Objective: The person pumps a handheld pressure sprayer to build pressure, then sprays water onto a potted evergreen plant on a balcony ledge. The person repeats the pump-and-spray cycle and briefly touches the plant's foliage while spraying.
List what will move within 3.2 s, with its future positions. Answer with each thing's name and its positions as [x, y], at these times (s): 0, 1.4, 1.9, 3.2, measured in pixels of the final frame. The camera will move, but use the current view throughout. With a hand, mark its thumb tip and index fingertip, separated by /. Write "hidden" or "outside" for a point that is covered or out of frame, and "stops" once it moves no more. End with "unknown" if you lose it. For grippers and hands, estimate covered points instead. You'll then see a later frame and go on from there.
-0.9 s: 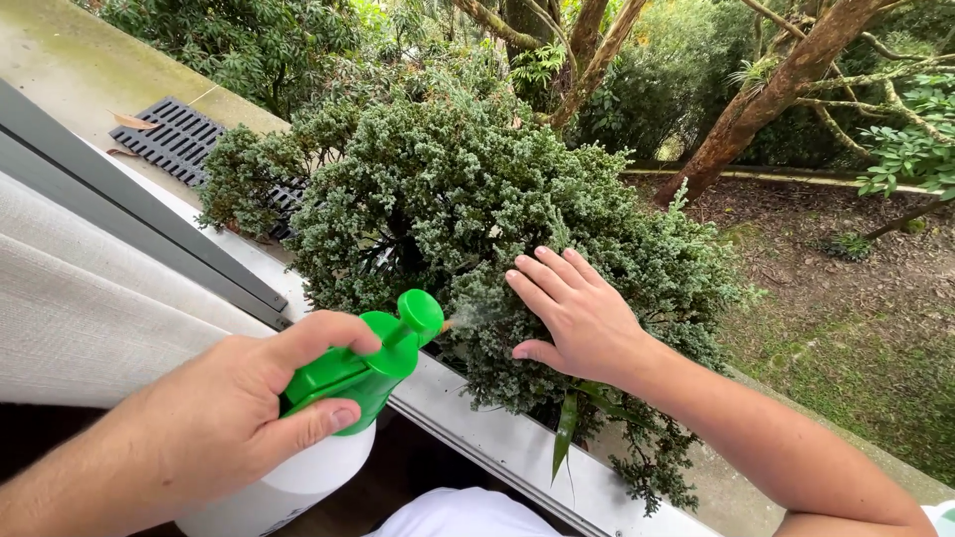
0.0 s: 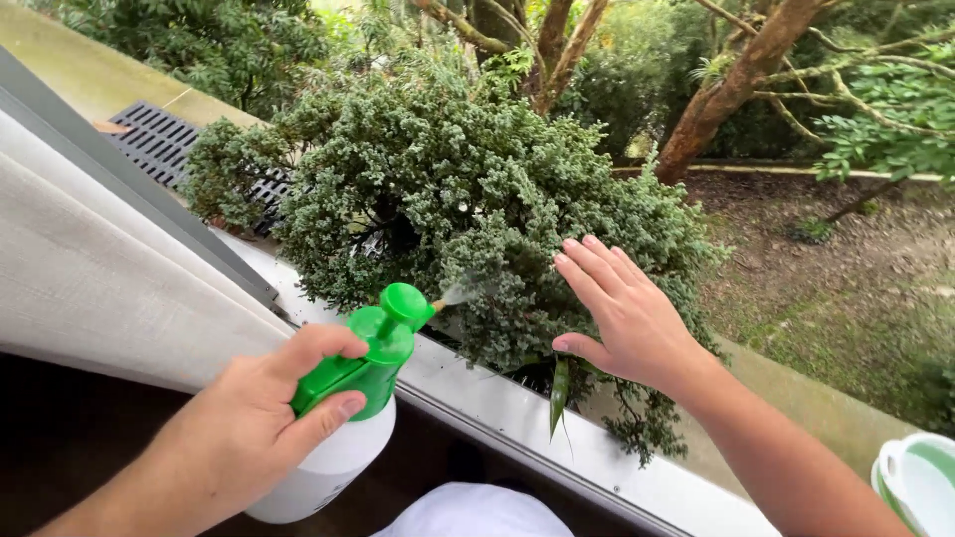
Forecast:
white pressure sprayer with green pump top: [340, 413] [429, 473] [466, 506] [458, 506]
left hand: [353, 402]/[356, 364] [435, 420]/[430, 341] [499, 426]/[495, 373] [473, 431]/[460, 398]
right hand: [550, 344]/[555, 256] [498, 442]/[488, 364] [496, 444]/[486, 369] [496, 437]/[483, 361]

